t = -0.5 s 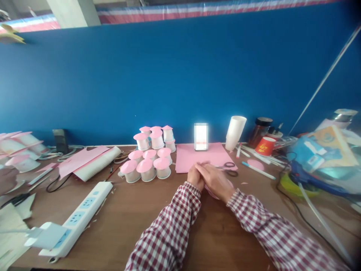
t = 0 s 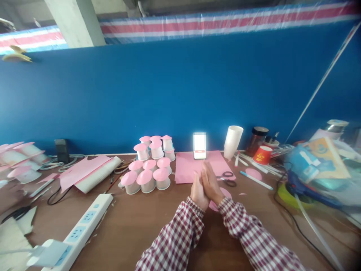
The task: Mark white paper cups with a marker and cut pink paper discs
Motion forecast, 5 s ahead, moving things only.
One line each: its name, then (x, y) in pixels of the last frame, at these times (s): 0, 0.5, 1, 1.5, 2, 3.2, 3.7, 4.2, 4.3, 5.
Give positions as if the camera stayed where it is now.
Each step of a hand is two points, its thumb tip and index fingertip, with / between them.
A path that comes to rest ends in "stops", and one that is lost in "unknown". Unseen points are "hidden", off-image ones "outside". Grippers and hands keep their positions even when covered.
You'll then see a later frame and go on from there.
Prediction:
pile of pink paper discs: (223, 197) (223, 197) (223, 197) (223, 197) (223, 197) (223, 197) (223, 197) (223, 197) (223, 197) (215, 197)
left hand: (197, 170)/(209, 167) (198, 168)/(202, 161) (209, 177)/(214, 172) (212, 196)/(214, 202) unknown
right hand: (204, 170)/(201, 160) (195, 171)/(192, 162) (209, 164)/(208, 157) (219, 171)/(217, 163) (225, 171)/(224, 167) (225, 152)/(235, 150) (230, 150)/(238, 149) (234, 152)/(241, 146) (232, 157)/(234, 152) (216, 200)/(219, 188)

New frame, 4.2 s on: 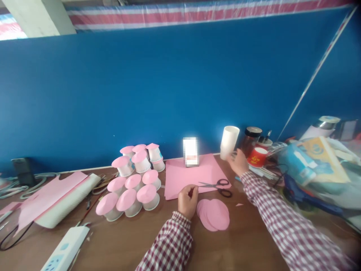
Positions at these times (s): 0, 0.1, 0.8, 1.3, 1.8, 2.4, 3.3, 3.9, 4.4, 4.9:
pile of pink paper discs: (213, 215) (213, 215) (211, 217) (211, 223) (208, 199) (204, 194) (205, 191) (213, 163) (212, 169) (213, 171)
left hand: (197, 187)/(199, 188) (197, 187)/(199, 187) (201, 207)/(199, 207) (194, 208)/(201, 203) (190, 196)/(191, 188) (198, 198)/(195, 194) (195, 194)/(192, 191) stops
right hand: (228, 157)/(235, 150) (226, 164)/(228, 157) (212, 218)/(214, 202) (210, 225)/(211, 206) (208, 202)/(205, 192) (204, 195)/(203, 186) (210, 184)/(210, 186) (217, 165)/(215, 159) (217, 168)/(215, 160) (235, 167)/(235, 160)

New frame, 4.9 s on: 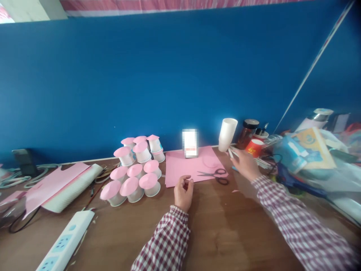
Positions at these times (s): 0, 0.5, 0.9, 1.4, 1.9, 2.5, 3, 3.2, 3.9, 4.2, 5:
short stack of white paper cups: hidden hidden hidden hidden (229, 121) (230, 122) (210, 150) (194, 176) (190, 178) stops
left hand: (193, 180)/(190, 177) (192, 180)/(191, 177) (192, 180)/(191, 178) (193, 180)/(191, 178) (193, 180)/(191, 178) (193, 180)/(191, 178) (196, 183)/(190, 174) (198, 184)/(190, 174) (185, 177)/(189, 178) (185, 177)/(190, 177) (186, 180)/(184, 171)
right hand: (232, 157)/(232, 150) (232, 127)/(231, 124) (230, 128)/(230, 127) (229, 127)/(226, 124) (231, 127)/(226, 121) (233, 122)/(229, 118) (220, 152)/(216, 143) (205, 179)/(201, 168) (199, 188)/(200, 178) (198, 189)/(198, 178) (200, 188)/(195, 176)

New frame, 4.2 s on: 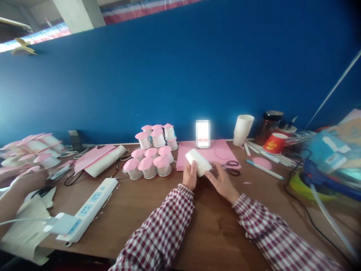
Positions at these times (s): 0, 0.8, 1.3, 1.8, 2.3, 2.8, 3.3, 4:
short stack of white paper cups: (199, 162) (198, 161) (205, 161) (205, 161) (201, 164) (200, 164) (203, 167) (213, 169)
left hand: (194, 160)/(199, 162) (195, 163)/(194, 156) (199, 164)/(201, 155) (198, 163)/(195, 155) (194, 161)/(194, 159) (193, 161)/(193, 158) (197, 163)/(195, 158) (216, 180)/(204, 159)
right hand: (206, 172)/(207, 163) (207, 171)/(204, 161) (210, 168)/(207, 162) (208, 169)/(212, 159) (207, 170)/(213, 157) (209, 170)/(212, 156) (210, 169)/(209, 161) (210, 172)/(214, 154)

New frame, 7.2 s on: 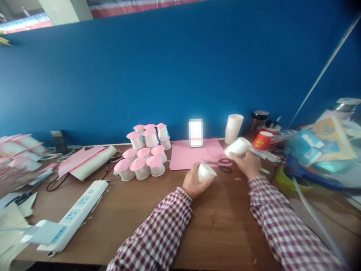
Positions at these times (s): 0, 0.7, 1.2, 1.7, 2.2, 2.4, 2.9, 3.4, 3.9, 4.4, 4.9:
single white paper cup: (206, 173) (203, 171) (203, 172) (201, 170) (199, 167) (199, 169) (195, 167) (197, 167) (197, 167) (201, 173) (200, 175)
white marker with blue cap: (252, 168) (252, 168) (252, 168) (252, 168) (252, 168) (252, 168) (252, 168) (252, 168) (252, 163) (253, 166) (239, 156)
right hand: (231, 153)/(241, 154) (243, 163)/(235, 160) unknown

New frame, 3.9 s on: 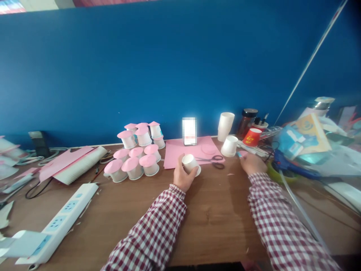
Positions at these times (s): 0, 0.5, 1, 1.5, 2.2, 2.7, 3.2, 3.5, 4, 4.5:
single white paper cup: (191, 164) (195, 170) (194, 171) (187, 169) (179, 176) (191, 177) stops
white marker with blue cap: (244, 159) (244, 161) (231, 151) (201, 163) (198, 164) (199, 163) (197, 162) (196, 162) (200, 161) (199, 163)
left hand: (196, 168)/(185, 154) (199, 175)/(192, 158) (201, 174)/(188, 160) (198, 170)/(188, 156) (191, 167)/(187, 154) (187, 161)/(185, 154) (192, 161)/(192, 156) (191, 162)/(192, 161) (187, 159)/(192, 160) (190, 161)/(194, 162)
right hand: (242, 156)/(243, 157) (241, 159)/(243, 155) (230, 151)/(228, 149) (201, 163)/(201, 160) (198, 163)/(198, 160) (199, 162)/(197, 159) (199, 164)/(194, 160) (199, 167)/(193, 162) (200, 163)/(198, 160) (199, 164)/(196, 160)

